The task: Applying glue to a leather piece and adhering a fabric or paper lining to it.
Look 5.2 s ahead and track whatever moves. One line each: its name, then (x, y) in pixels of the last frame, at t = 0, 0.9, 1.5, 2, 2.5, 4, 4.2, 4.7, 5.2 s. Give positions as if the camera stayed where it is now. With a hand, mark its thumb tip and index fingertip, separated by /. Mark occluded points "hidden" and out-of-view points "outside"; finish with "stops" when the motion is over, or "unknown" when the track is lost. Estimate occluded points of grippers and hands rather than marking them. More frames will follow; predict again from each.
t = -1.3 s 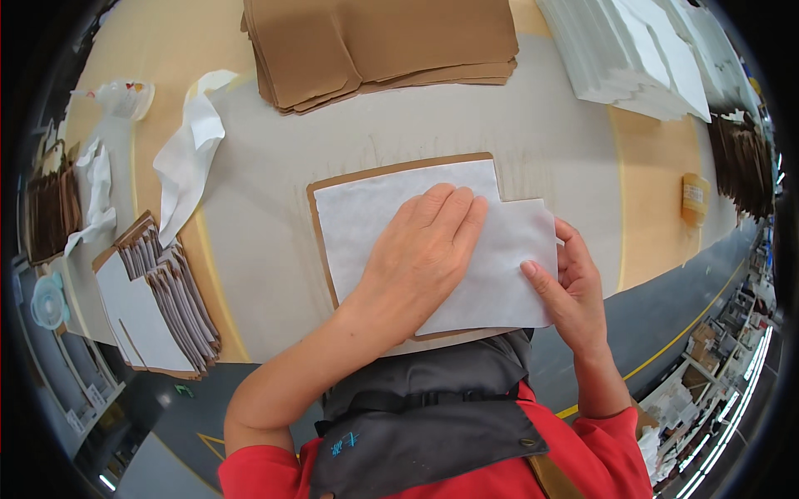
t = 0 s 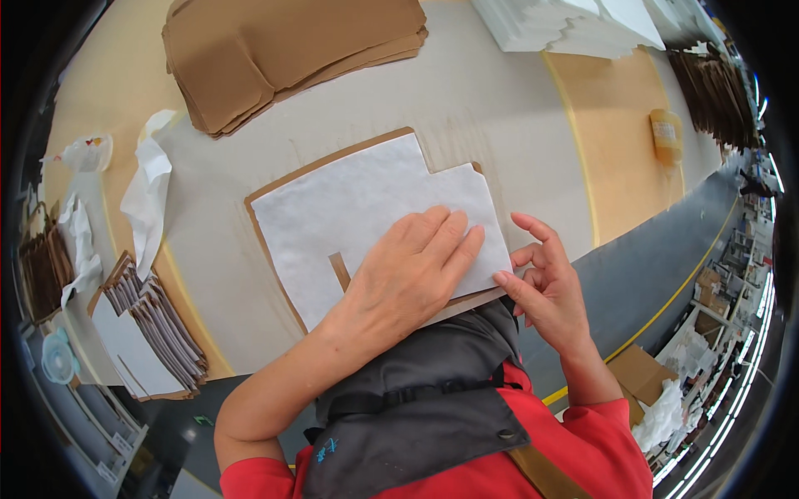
white notched lining sheet: (375, 227) (371, 234) (362, 237) (367, 233) stops
left hand: (444, 267)/(471, 228) (440, 287)/(496, 266) (291, 343)/(311, 314) (323, 355)/(334, 330) (336, 349)/(352, 318) (308, 308)/(317, 271) (311, 319)/(322, 281) (280, 351)/(286, 316) (317, 355)/(331, 326)
right hand: (500, 277)/(516, 219) (542, 265)/(565, 210) (405, 333)/(376, 319) (393, 325)/(361, 314) (440, 309)/(409, 300) (388, 309)/(355, 301) (364, 262)/(321, 248) (370, 311)/(329, 304) (401, 333)/(367, 329)

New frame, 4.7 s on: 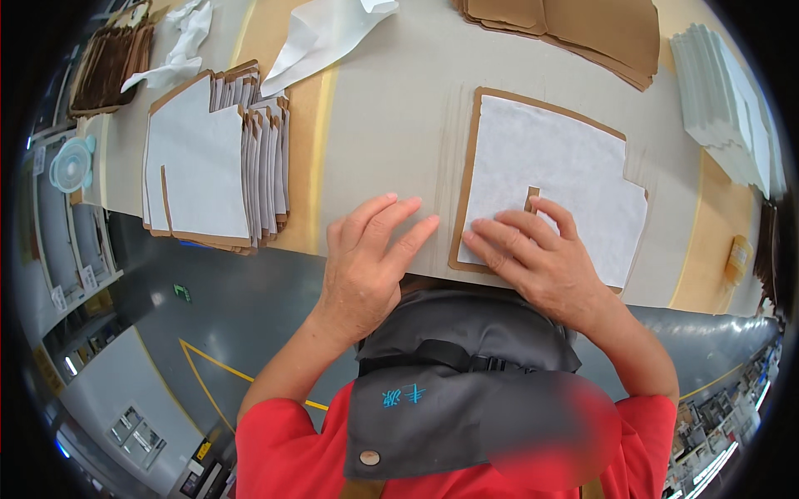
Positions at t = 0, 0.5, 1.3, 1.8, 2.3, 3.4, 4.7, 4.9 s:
left hand: (389, 253)/(429, 220) (424, 276)/(464, 254) (456, 277)/(493, 258) (481, 273)/(520, 257) (506, 282)/(540, 264) (498, 196)/(479, 112) (530, 281)/(548, 203) (554, 304)/(578, 227)
right hand: (509, 260)/(482, 231) (521, 294)/(498, 275) (559, 295)/(545, 269) (583, 305)/(576, 279) (593, 310)/(588, 283) (566, 241)/(614, 175) (567, 277)/(593, 212) (631, 190)/(643, 157)

